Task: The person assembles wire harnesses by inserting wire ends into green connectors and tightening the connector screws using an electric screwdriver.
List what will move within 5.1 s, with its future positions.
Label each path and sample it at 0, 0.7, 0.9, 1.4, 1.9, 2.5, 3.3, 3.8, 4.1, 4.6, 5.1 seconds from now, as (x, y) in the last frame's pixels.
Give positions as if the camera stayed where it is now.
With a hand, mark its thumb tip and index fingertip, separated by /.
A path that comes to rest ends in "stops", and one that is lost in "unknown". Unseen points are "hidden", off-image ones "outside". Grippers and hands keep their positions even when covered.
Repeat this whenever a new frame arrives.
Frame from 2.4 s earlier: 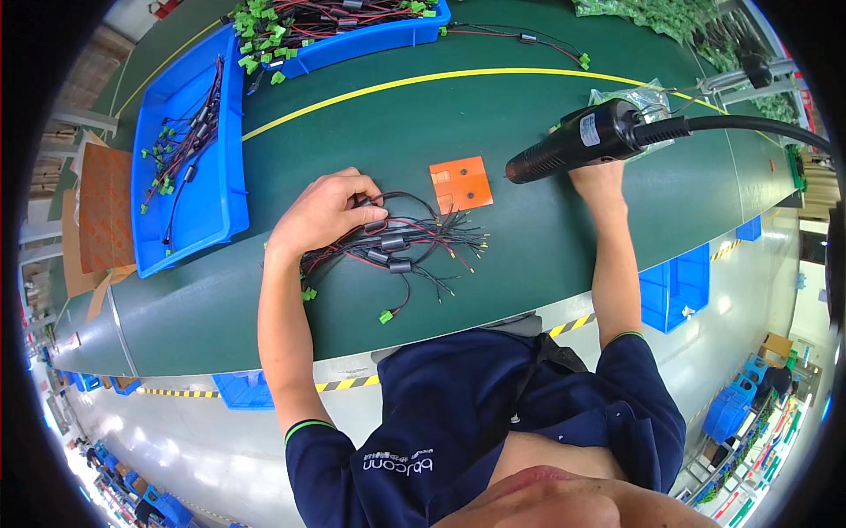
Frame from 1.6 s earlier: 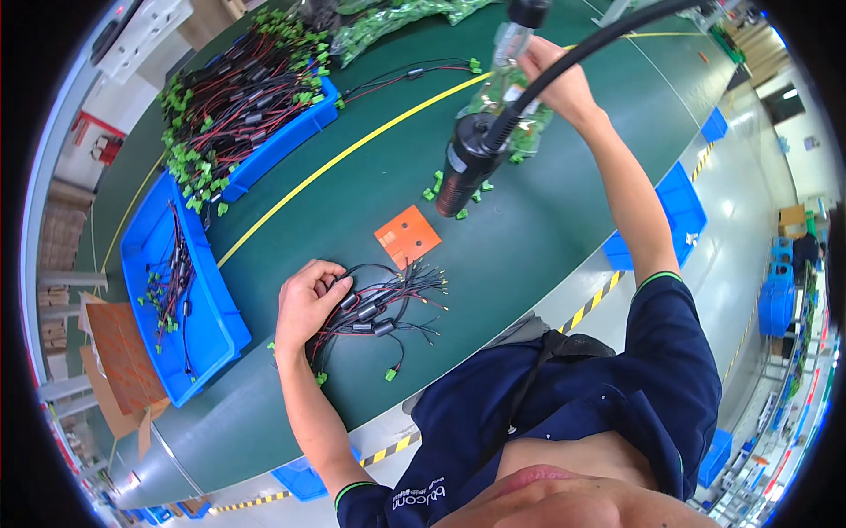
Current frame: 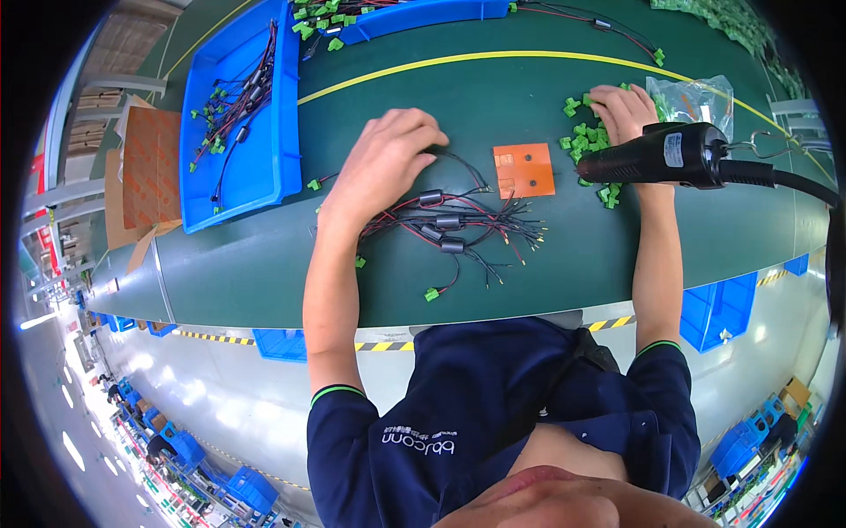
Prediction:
pile of green connectors: (591, 143) (626, 135) stops
red and black wire harness: (403, 156) (400, 174) (401, 176) (400, 178) (397, 176) (415, 163) (402, 167) (407, 181) (407, 190) (404, 186) (413, 183)
small green connector: hidden (550, 108) (545, 120) (534, 154) (510, 153) (508, 157) hidden hidden hidden hidden (529, 147)
left hand: (430, 160)/(439, 141) (465, 180)/(465, 170) (469, 165)/(470, 153) (468, 174)/(475, 158) (458, 166)/(462, 143) (417, 243)/(435, 207) (369, 171)/(385, 147) (489, 188)/(490, 163) (479, 191)/(479, 181) (479, 172)/(472, 168) (490, 163)/(486, 158)
right hand: (602, 107)/(598, 93) (559, 105)/(546, 104) (534, 124)/(531, 116) (534, 152)/(528, 145) (493, 173)/(489, 153) (485, 162)/(499, 155) (505, 168)/(509, 158) (510, 179)/(514, 169) (508, 183)/(513, 173) (527, 153)/(512, 128) (534, 157)/(524, 137)

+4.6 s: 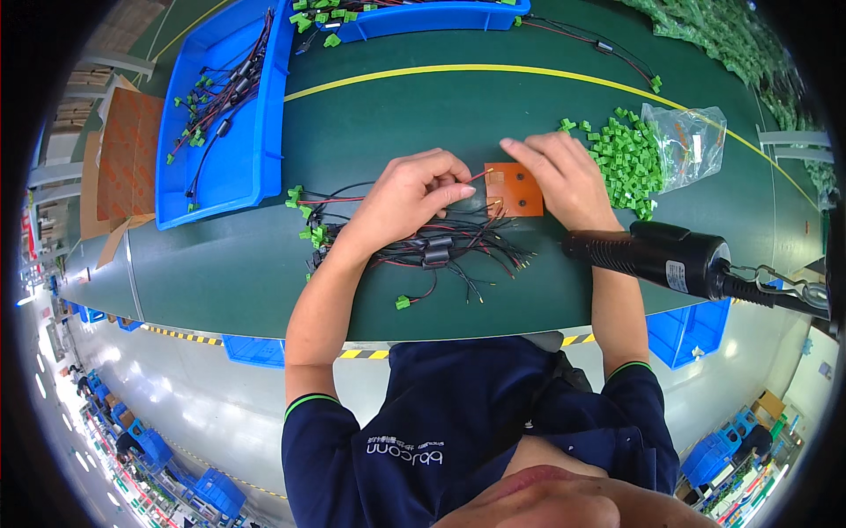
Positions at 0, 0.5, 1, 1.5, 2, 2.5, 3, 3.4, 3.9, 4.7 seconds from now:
black electric screwdriver: (649, 257) (649, 257) (649, 257) (649, 257) (649, 257) (649, 257) (649, 257) (649, 257) (649, 257) (637, 221)
small green connector: hidden (521, 165) (524, 166) (518, 175) (517, 164) (505, 176) (503, 178) (500, 189) (497, 204) (498, 202)
left hand: (468, 188)/(461, 182) (481, 179)/(477, 174) (476, 183)/(469, 183) (475, 183)/(468, 186) (476, 185)/(469, 186) (476, 185)/(469, 186) (477, 192)/(473, 191) (479, 197)/(471, 195) (484, 208)/(477, 207) (479, 206)/(472, 204)
right hand: (518, 171)/(507, 145) (525, 175)/(517, 155) (518, 179)/(508, 155) (512, 184)/(507, 153) (512, 182)/(503, 148) (505, 185)/(511, 166) (503, 186)/(509, 167) (503, 190)/(505, 174) (504, 212)/(505, 197) (633, 239)/(658, 156)

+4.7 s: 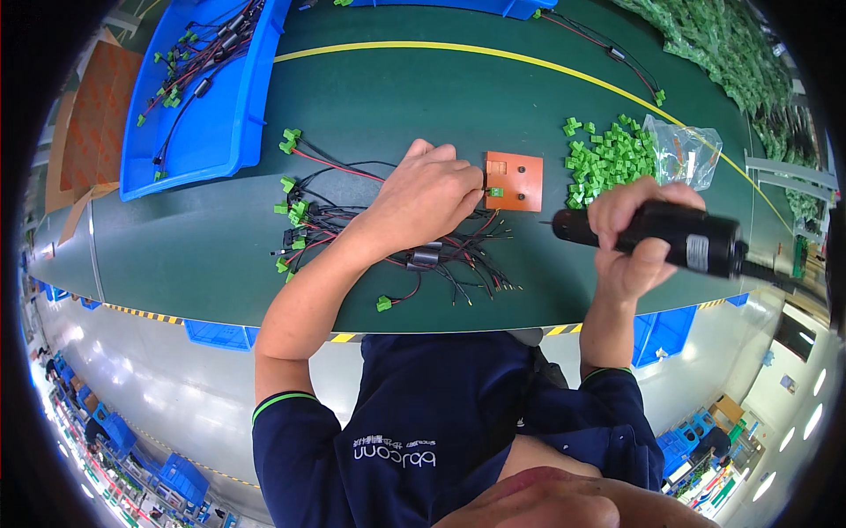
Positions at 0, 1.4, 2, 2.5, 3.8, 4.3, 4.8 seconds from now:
black electric screwdriver: (654, 235) (611, 211) (617, 197) (581, 164) (659, 273) stops
red and black wire harness: (390, 181) (386, 180) (387, 179) (392, 178) (400, 137) stops
small green connector: (496, 193) (499, 192) (497, 192) hidden (485, 117) stops
small green connector: hidden hidden hidden hidden (605, 113) (599, 107) (546, 122)
left hand: (475, 195)/(467, 192) (478, 192)/(470, 193) (479, 192)/(472, 190) (473, 193)/(472, 180) (390, 208)/(394, 193) (404, 262)/(425, 241) (408, 182)/(402, 167)
right hand: (652, 253)/(679, 175) (560, 176)/(586, 171) (575, 165)/(603, 150) (495, 161)/(527, 123) (592, 115)/(598, 102) (594, 109)/(589, 88) (553, 121)/(529, 103)

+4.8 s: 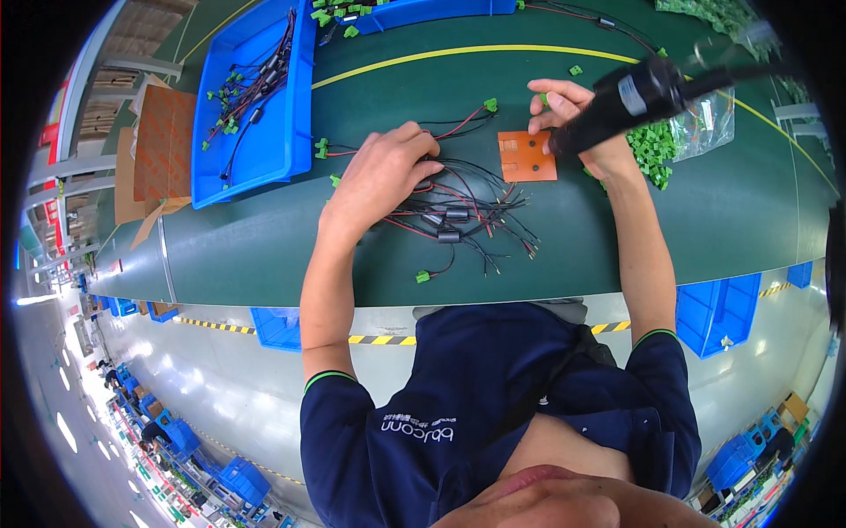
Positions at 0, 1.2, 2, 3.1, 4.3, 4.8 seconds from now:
red and black wire harness: (412, 172) (426, 184) (428, 187) stops
small green connector: (545, 98) (535, 131) (520, 147) (519, 150) (514, 156) (512, 170)
left hand: (434, 169)/(427, 157) (488, 186)/(488, 173) (496, 169)/(495, 166) stops
right hand: (548, 94)/(527, 85) (532, 145)/(523, 127) (525, 153)/(513, 135) (523, 157)/(520, 141) (521, 159)/(514, 143) (521, 179)/(518, 164)

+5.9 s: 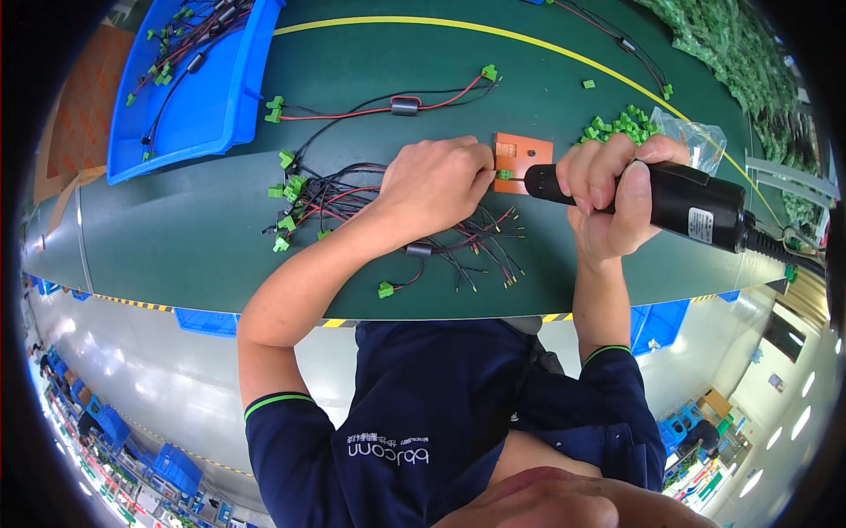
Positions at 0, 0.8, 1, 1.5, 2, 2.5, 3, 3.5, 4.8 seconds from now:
black electric screwdriver: (648, 197) (620, 186) (626, 181) (629, 167) (629, 146) (677, 300) stops
red and black wire harness: (410, 185) (412, 187) (411, 184) (408, 181) (394, 178) (405, 129) (394, 131) stops
red and black wire harness: hidden hidden hidden hidden hidden hidden hidden (412, 186) (398, 172)
small green connector: (505, 174) (510, 174) (509, 173) (503, 174) (504, 151) (504, 122) stops
small green connector: (588, 83) (588, 83) (588, 83) (588, 83) (595, 81) (604, 78) (614, 75) (568, 134) (503, 226)
left hand: (485, 173)/(478, 172) (485, 172)/(481, 172) (486, 172)/(482, 172) (486, 172)/(480, 169) (475, 171)/(468, 165) (469, 97)/(462, 87) (392, 192)/(409, 169) (430, 185)/(444, 176) (416, 175)/(429, 163)
right hand: (624, 168)/(650, 149) (580, 148)/(610, 140) (604, 152)/(631, 126) (565, 134)/(591, 117) (524, 128)/(555, 104) (586, 74)/(596, 52) (611, 74)/(595, 58) (556, 133)/(537, 121) (498, 237)/(485, 227)

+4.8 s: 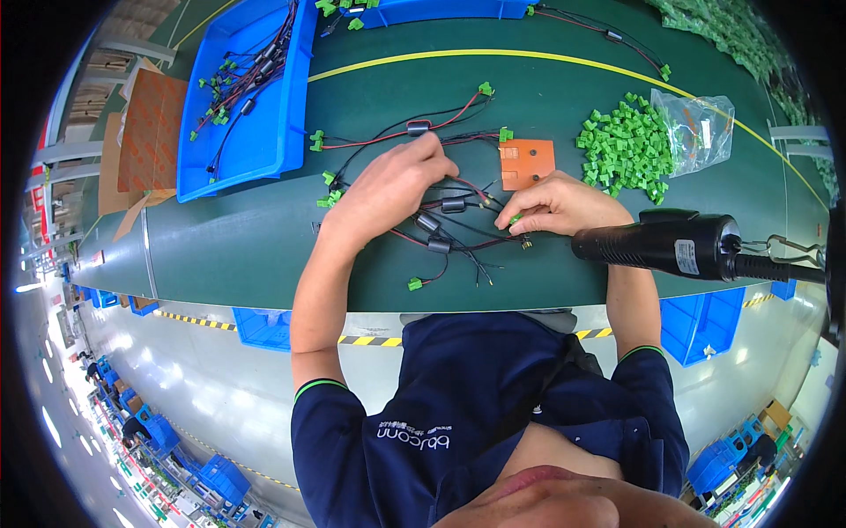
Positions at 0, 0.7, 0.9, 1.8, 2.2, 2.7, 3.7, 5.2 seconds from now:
small green connector: (514, 220) (523, 233) (516, 240) (535, 175) (510, 219) (522, 184) (511, 167) (509, 175)
left hand: (436, 184)/(445, 173) (478, 186)/(489, 175) (474, 190)/(485, 179) (467, 205)/(478, 196) (481, 178)/(491, 166) (483, 175)/(486, 171) (487, 178)/(489, 182) (488, 189)/(484, 190)
right hand: (512, 232)/(502, 225) (522, 248)/(511, 240) (515, 254)/(506, 247) (531, 184)/(519, 177) (507, 231)/(489, 223) (518, 195)/(516, 176) (521, 172)/(511, 156) (515, 183)/(507, 163)

